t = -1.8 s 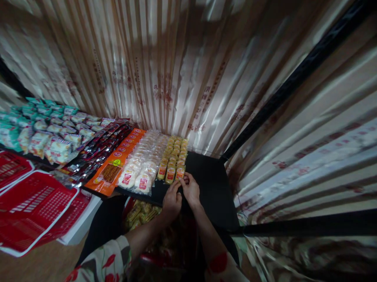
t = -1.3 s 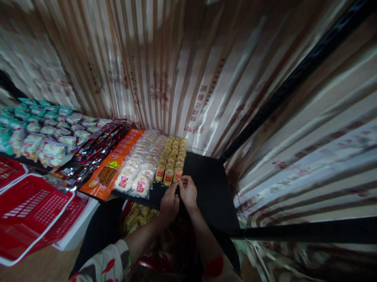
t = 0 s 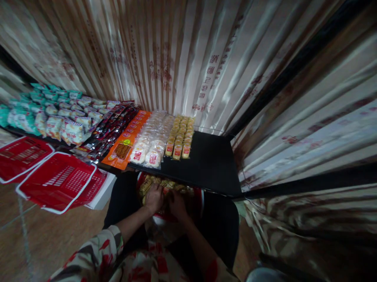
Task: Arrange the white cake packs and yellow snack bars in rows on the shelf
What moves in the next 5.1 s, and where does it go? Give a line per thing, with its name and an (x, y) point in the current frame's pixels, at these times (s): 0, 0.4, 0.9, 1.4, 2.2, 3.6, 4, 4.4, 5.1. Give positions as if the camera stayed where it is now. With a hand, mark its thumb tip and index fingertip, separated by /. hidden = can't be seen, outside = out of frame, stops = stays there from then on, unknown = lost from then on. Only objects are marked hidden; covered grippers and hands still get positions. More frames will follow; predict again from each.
yellow snack bar with red label: hidden hidden (163, 192) (168, 192) (185, 172) (186, 155) stops
left hand: (161, 193)/(164, 192) (161, 195)/(162, 189) (159, 201)/(162, 196) (162, 206)/(166, 199) (179, 180)/(180, 175) (181, 174)/(187, 162) (176, 179)/(182, 173) (153, 191)/(154, 184) (151, 188)/(154, 182)
right hand: (170, 197)/(167, 190) (169, 198)/(167, 190) (166, 197)/(167, 191) (170, 196)/(174, 189) (185, 179)/(187, 172) (188, 158)/(189, 153) (190, 164)/(191, 157) (162, 196)/(159, 192) (161, 194)/(157, 191)

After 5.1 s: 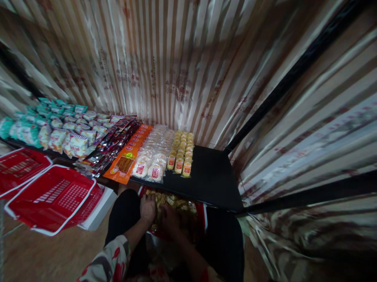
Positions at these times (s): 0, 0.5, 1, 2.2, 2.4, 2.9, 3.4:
yellow snack bar with red label: hidden (166, 205) (169, 204) (190, 184) (189, 176) (186, 173) (186, 173)
left hand: (153, 203)/(155, 197) (164, 209)/(166, 199) (168, 206)/(168, 199) (178, 194)/(181, 188) (183, 192)/(188, 185) (183, 190)/(187, 178) (182, 191)/(186, 177)
right hand: (163, 210)/(159, 207) (169, 210)/(166, 199) (176, 209)/(173, 208) (193, 186)/(195, 174) (190, 179)/(192, 168) stops

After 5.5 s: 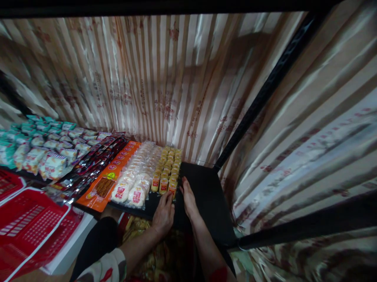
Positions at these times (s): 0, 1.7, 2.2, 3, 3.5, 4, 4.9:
left hand: (171, 206)/(174, 194) (172, 202)/(174, 192) (172, 202)/(174, 192) (172, 201)/(175, 192) (162, 205)/(165, 190) (164, 201)/(168, 188) (168, 199)/(170, 186)

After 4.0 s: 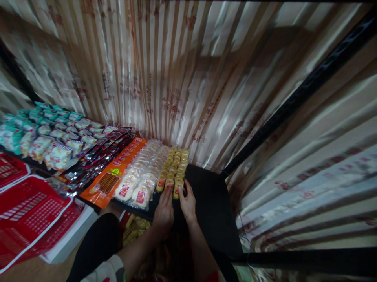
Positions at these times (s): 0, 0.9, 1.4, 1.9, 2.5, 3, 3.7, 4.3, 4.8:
left hand: (169, 204)/(173, 191) (173, 203)/(176, 189) (173, 203)/(172, 187) (173, 203)/(173, 187) (169, 201)/(170, 186) (165, 195)/(165, 183) (166, 193)/(167, 182) (169, 198)/(172, 187) (169, 198)/(173, 187)
right hand: (180, 188)/(184, 180) (188, 176)/(189, 170) (187, 176)/(186, 169) unknown

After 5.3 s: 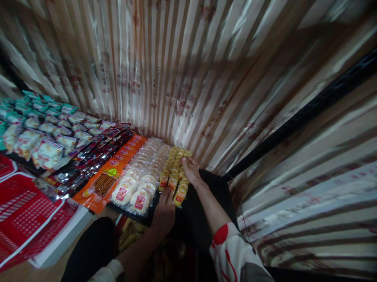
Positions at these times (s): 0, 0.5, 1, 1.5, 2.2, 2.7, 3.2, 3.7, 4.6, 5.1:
right hand: (184, 159)/(178, 165) (190, 161)/(180, 167) (181, 166)/(175, 171) (187, 159)/(179, 164) (186, 154)/(181, 161) (185, 152)/(180, 158) (185, 150)/(181, 154) (182, 151)/(180, 153) (188, 197)/(193, 188) (181, 196)/(185, 187)

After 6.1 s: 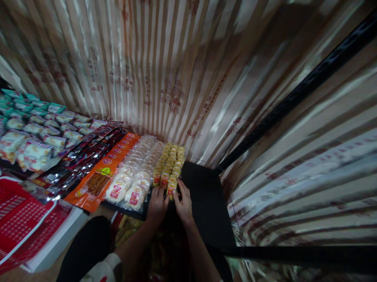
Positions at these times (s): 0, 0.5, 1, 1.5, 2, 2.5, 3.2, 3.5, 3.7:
left hand: (167, 195)/(167, 188) (165, 193)/(166, 193) (166, 195)/(169, 198) stops
right hand: (175, 191)/(177, 180) (172, 190)/(177, 179) (183, 182)/(183, 175) (184, 176)/(182, 170) (186, 167)/(180, 162) (188, 161)/(182, 156) (189, 154)/(179, 151) (191, 155)/(183, 151) (192, 160)/(184, 154)

